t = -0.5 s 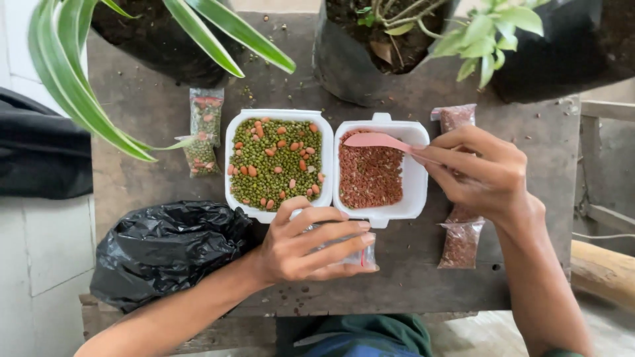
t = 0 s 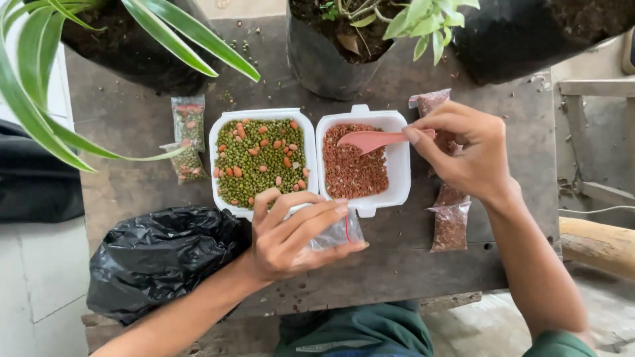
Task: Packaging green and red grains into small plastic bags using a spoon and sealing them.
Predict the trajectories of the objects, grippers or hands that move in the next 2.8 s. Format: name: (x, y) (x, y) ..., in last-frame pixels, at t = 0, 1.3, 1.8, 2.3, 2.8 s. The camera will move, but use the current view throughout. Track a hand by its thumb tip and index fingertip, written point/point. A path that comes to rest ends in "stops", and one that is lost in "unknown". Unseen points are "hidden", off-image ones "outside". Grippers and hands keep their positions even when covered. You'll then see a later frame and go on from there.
pink plastic spoon: (385, 139) (347, 226) (353, 241) (381, 229) (435, 159)
small clear zip bag with red seal: (332, 232) (314, 233) (310, 239) (311, 240) (322, 235)
left hand: (363, 240)/(346, 211) (349, 245)/(325, 206) (349, 249)/(329, 218) (355, 250)/(330, 220) (360, 242)/(333, 217)
right hand: (410, 127)/(408, 130) (373, 237)/(375, 225) (372, 258)/(367, 252) (411, 238)/(408, 235) (481, 148)/(461, 148)

